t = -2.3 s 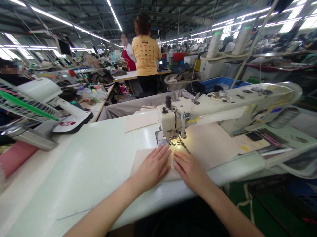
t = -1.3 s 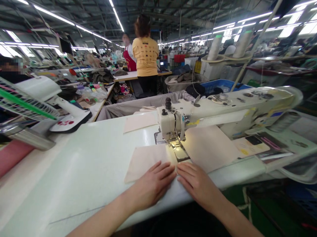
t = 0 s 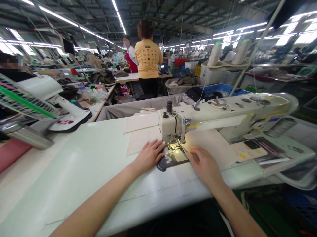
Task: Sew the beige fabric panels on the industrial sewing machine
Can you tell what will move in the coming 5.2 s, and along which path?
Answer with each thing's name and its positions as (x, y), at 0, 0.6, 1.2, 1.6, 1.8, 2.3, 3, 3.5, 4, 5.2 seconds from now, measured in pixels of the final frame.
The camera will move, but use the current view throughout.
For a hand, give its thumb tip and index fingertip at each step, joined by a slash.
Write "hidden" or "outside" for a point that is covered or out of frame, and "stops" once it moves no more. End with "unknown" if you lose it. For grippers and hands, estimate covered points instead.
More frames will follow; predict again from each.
folded beige fabric panel: (146, 141) (141, 134) stops
folded beige fabric panel: (209, 149) (197, 173) (167, 201) (163, 171) (160, 174) (161, 172) (153, 174) (149, 165) (149, 165) (146, 144)
left hand: (163, 154)/(167, 146) (176, 184)/(184, 168) (143, 204)/(154, 200) (147, 171)/(145, 174) (145, 175)/(142, 179) (145, 172)/(142, 179) (163, 171)/(170, 160) (165, 165)/(170, 155) (165, 167)/(170, 157) (163, 153)/(169, 148)
right hand: (190, 153)/(190, 155) (179, 183)/(180, 190) (196, 197)/(179, 198) (179, 170)/(178, 157) (177, 170)/(174, 169) (177, 167)/(174, 167) (174, 171)/(170, 167) (171, 165)/(166, 161) (173, 169)/(169, 164) (173, 162)/(171, 159)

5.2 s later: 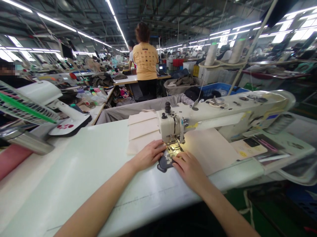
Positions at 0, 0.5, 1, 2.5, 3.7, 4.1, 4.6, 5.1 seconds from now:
folded beige fabric panel: (146, 145) (141, 147) (140, 143) (154, 165) (149, 145) (147, 143) (144, 140) (141, 134)
left hand: (163, 153)/(169, 148) (158, 153)/(160, 143) (132, 137)/(134, 131) (167, 166)/(171, 154) (161, 154)/(169, 151) (161, 152)/(168, 147) (162, 149)/(163, 142) (169, 164)/(175, 156)
right hand: (174, 162)/(171, 159) (176, 166)/(174, 163) (176, 168)/(174, 166) (172, 166)/(170, 162) (173, 157)/(171, 157) (189, 153)/(189, 153) (189, 154)/(188, 157) (194, 155)/(195, 162)

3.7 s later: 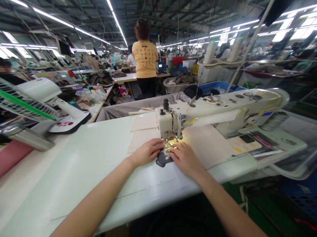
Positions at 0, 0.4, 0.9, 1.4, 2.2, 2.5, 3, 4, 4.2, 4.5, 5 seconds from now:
folded beige fabric panel: (148, 142) (146, 140) (143, 136) (140, 131) stops
folded beige fabric panel: (207, 145) (207, 145) (207, 146) (206, 149) (166, 186) (162, 164) (161, 168) (154, 167) (151, 163) (150, 162) (150, 160)
left hand: (160, 150)/(168, 148) (159, 148)/(167, 144) (161, 145)/(162, 139) (168, 159)/(173, 152) (144, 187)/(154, 185) (147, 164)/(146, 167) (142, 168)/(138, 175) (168, 167)/(171, 155) (164, 163)/(167, 151) (164, 162)/(167, 151) (163, 163)/(168, 153)
right hand: (171, 152)/(169, 153) (186, 149)/(186, 149) (187, 150)/(186, 153) (191, 151)/(192, 157) (185, 188)/(174, 181) (177, 161)/(184, 146) (174, 163)/(171, 164) (173, 163)/(168, 161) (170, 160)/(165, 156) (170, 158)/(165, 155) (171, 162)/(167, 158)

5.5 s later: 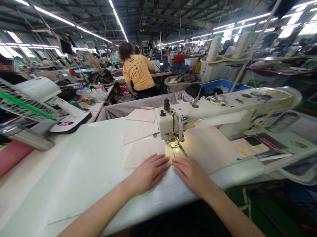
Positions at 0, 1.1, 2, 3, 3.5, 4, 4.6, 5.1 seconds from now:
folded beige fabric panel: (148, 152) (141, 142) (157, 169) (151, 168) (151, 164) (150, 162) (148, 154) (145, 142)
left hand: (164, 173)/(173, 166) (159, 151)/(160, 141) (138, 165)/(144, 157) (158, 168)/(162, 157) (166, 167)/(169, 153) (166, 165)/(169, 152) (165, 171)/(172, 162) (162, 152)/(168, 146)
right hand: (175, 167)/(170, 164) (175, 162)/(170, 160) (181, 159)/(175, 158) (172, 177)/(167, 166) (172, 169)/(169, 160) (172, 167)/(169, 159) (174, 166)/(170, 162) (172, 156)/(170, 155)

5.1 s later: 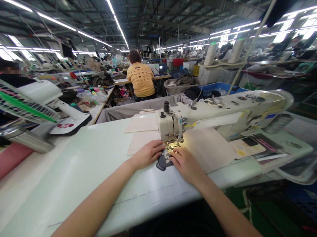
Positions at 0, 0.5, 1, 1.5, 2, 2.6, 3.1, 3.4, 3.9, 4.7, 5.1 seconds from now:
folded beige fabric panel: (146, 143) (143, 142) (138, 132) stops
folded beige fabric panel: (210, 148) (210, 148) (207, 148) (176, 195) (160, 202) (160, 176) (161, 174) (161, 174) (161, 174) (149, 167) (149, 165)
left hand: (162, 153)/(168, 148) (161, 153)/(166, 145) (160, 146)/(159, 139) (157, 200)/(170, 191) (131, 209)/(150, 198) (144, 181)/(143, 188) (144, 174)/(142, 179) (143, 176)/(142, 179) (143, 175)/(142, 179) (168, 169)/(170, 155) (168, 167)/(170, 154)
right hand: (172, 157)/(170, 156) (185, 151)/(186, 152) (190, 149)/(191, 154) (191, 188)/(174, 182) (192, 203)/(176, 203) (181, 173)/(179, 164) (177, 167)/(175, 167) (176, 167)/(174, 167) (176, 166)/(174, 167) (172, 165)/(165, 159) (171, 163)/(165, 158)

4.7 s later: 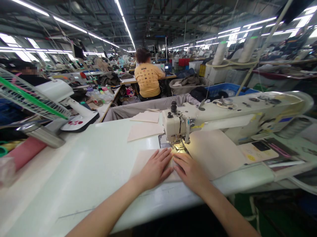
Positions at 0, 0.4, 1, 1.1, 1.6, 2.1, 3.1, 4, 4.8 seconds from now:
folded beige fabric panel: (155, 166) (155, 165) (154, 164) (153, 159) (151, 143) (150, 140) hidden (157, 168) (157, 163)
left hand: (173, 169)/(174, 155) (173, 168)/(175, 154) (172, 187)/(182, 176) (171, 184)/(180, 174) (167, 158)/(173, 151) (166, 153)/(172, 147) unknown
right hand: (177, 165)/(170, 159) (176, 164)/(170, 158) (183, 178)/(177, 171) (182, 176)/(176, 170) (175, 156)/(174, 155) (176, 163)/(174, 160) (184, 166)/(180, 164) (177, 166)/(172, 160) (178, 171)/(174, 164)

